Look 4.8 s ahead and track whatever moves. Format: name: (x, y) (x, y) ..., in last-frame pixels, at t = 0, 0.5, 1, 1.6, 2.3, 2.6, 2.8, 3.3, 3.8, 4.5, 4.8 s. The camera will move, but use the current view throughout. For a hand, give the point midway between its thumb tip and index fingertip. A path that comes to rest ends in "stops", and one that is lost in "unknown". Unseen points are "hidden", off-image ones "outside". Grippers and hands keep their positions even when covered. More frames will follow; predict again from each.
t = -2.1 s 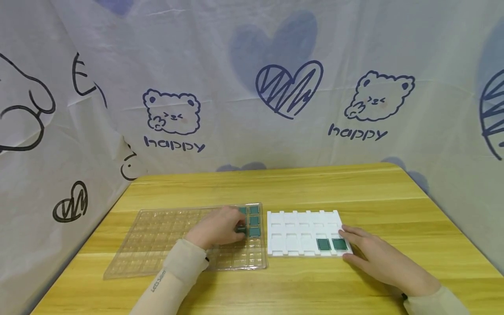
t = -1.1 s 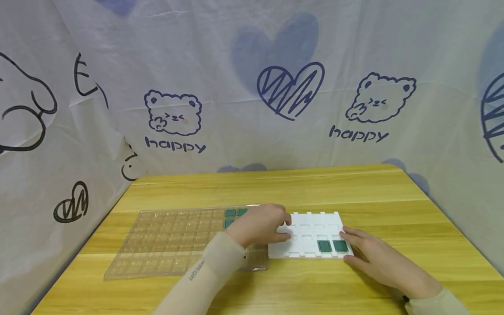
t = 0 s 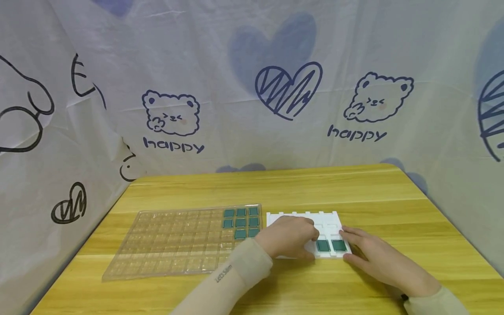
green square chip: (323, 246) (323, 246) (323, 245) (323, 246) (324, 246) (324, 245) (325, 245) (323, 244) (319, 241) (304, 235) (301, 234)
left hand: (309, 248) (314, 247) (313, 247) (313, 246) (317, 245) (316, 244) (316, 244) (314, 242) (311, 239) (298, 235) (294, 233)

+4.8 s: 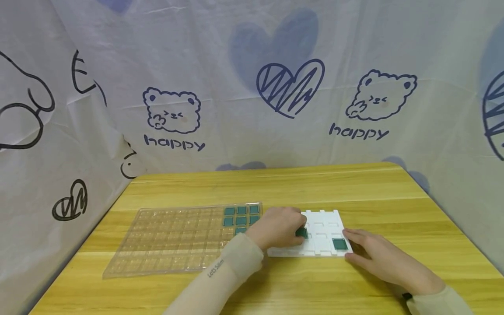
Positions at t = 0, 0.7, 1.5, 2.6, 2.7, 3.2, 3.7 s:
green square chip: (302, 233) (290, 230) (272, 226) (243, 222) (241, 222) (234, 226) (228, 228)
left hand: (294, 232) (286, 230) (270, 226) (245, 222) (243, 223) (235, 226) (229, 230)

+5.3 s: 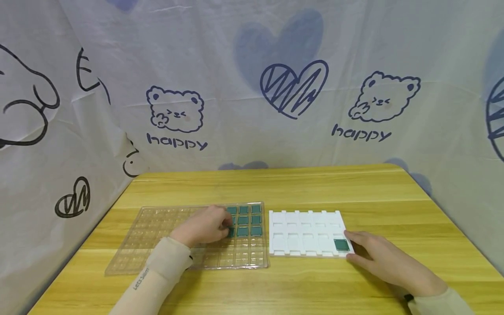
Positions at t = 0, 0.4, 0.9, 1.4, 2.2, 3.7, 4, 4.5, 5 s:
left hand: (229, 227) (230, 221) (237, 219) (253, 216) (282, 220) (324, 239) (327, 241) stops

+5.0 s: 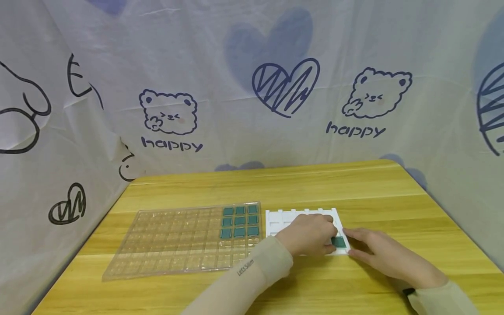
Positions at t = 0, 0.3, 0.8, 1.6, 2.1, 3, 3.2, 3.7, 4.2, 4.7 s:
green square chip: (338, 242) (338, 242) (338, 241) (338, 241) (336, 239) (317, 231) (311, 229) (297, 226) (282, 225) (273, 226)
left hand: (325, 242) (326, 242) (328, 242) (329, 241) (326, 239) (310, 231) (304, 229) (291, 226) (278, 225) (268, 226)

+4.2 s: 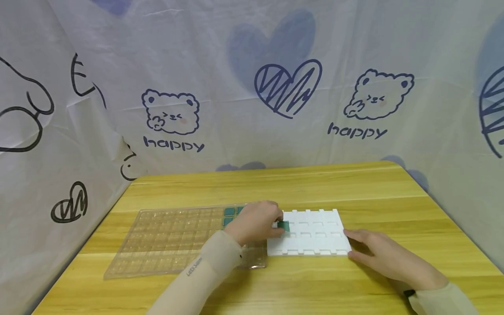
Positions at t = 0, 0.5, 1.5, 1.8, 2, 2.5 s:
green square chip: (283, 226) (274, 227) (251, 227) (242, 231) (242, 235) hidden
left hand: (279, 225) (269, 227) (249, 228) (243, 232) (242, 236) unknown

